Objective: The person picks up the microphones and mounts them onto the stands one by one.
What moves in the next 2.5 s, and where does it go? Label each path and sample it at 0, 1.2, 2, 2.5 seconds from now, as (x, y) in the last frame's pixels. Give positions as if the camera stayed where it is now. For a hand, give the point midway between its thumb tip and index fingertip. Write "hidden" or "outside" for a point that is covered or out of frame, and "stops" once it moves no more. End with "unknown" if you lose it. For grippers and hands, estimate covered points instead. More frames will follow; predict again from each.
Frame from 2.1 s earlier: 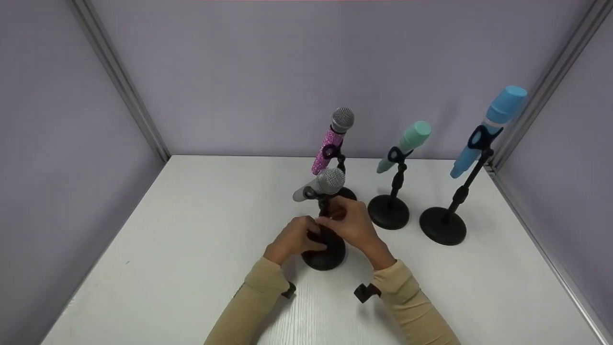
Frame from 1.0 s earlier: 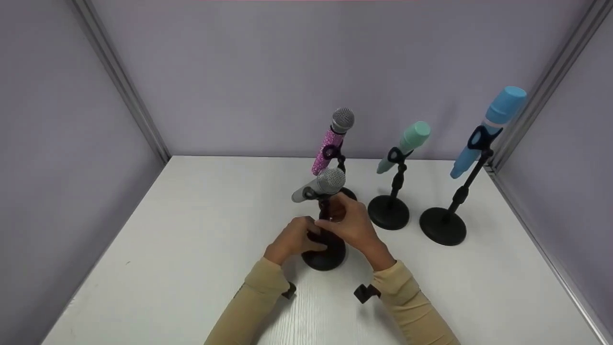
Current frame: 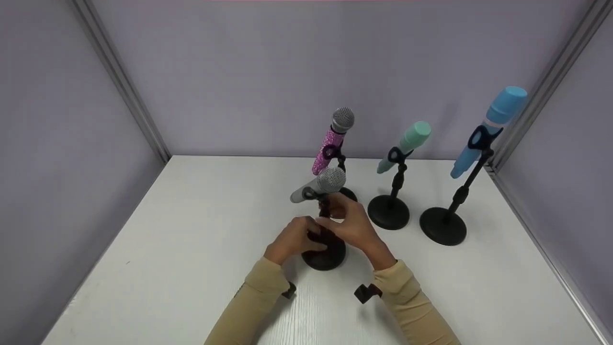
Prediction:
right hand: (318, 211) (317, 208) (318, 203) (319, 198)

